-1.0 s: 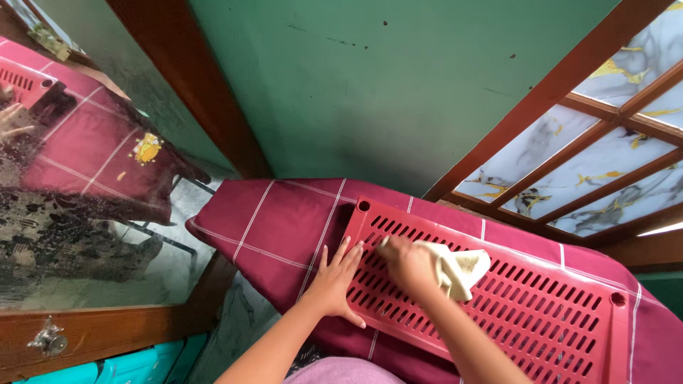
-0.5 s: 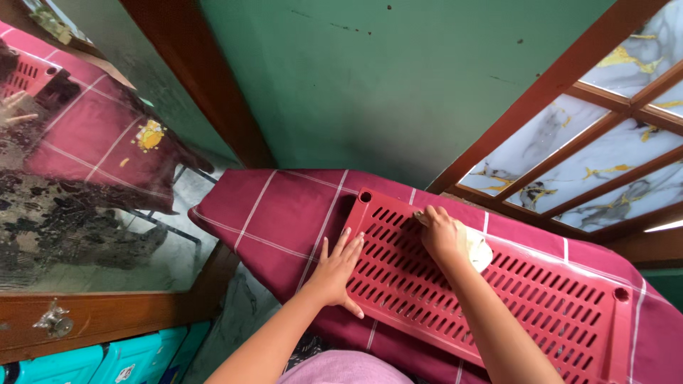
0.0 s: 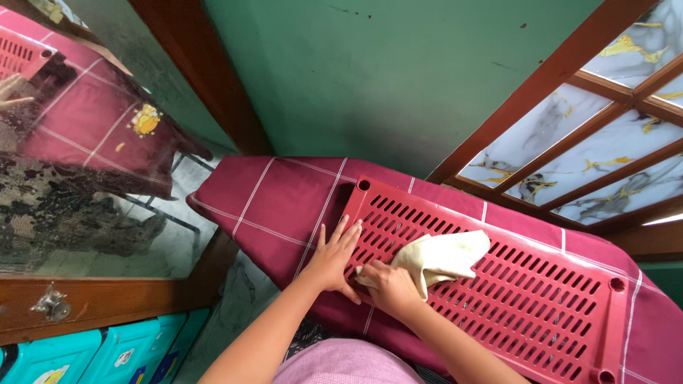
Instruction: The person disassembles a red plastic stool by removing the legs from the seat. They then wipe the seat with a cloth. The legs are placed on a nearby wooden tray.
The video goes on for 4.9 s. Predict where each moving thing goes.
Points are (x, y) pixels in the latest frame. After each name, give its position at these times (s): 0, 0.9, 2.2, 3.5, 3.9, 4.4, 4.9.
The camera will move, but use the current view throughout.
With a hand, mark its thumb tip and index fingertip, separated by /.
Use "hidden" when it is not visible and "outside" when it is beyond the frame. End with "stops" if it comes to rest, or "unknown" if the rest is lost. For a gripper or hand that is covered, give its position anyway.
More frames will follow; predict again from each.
pale yellow cloth: (440, 257) (440, 262) (445, 258) (465, 249) (457, 257) (477, 232) (459, 249)
left hand: (354, 306)/(356, 227) (356, 307)/(357, 228) (376, 315)/(370, 239) (383, 315)/(377, 245) stops
right hand: (370, 282)/(366, 274) (367, 298)/(365, 285) (391, 295)/(383, 286) (433, 254)/(420, 245) (414, 272)/(399, 263) (439, 229)/(436, 219) (416, 248)/(404, 236)

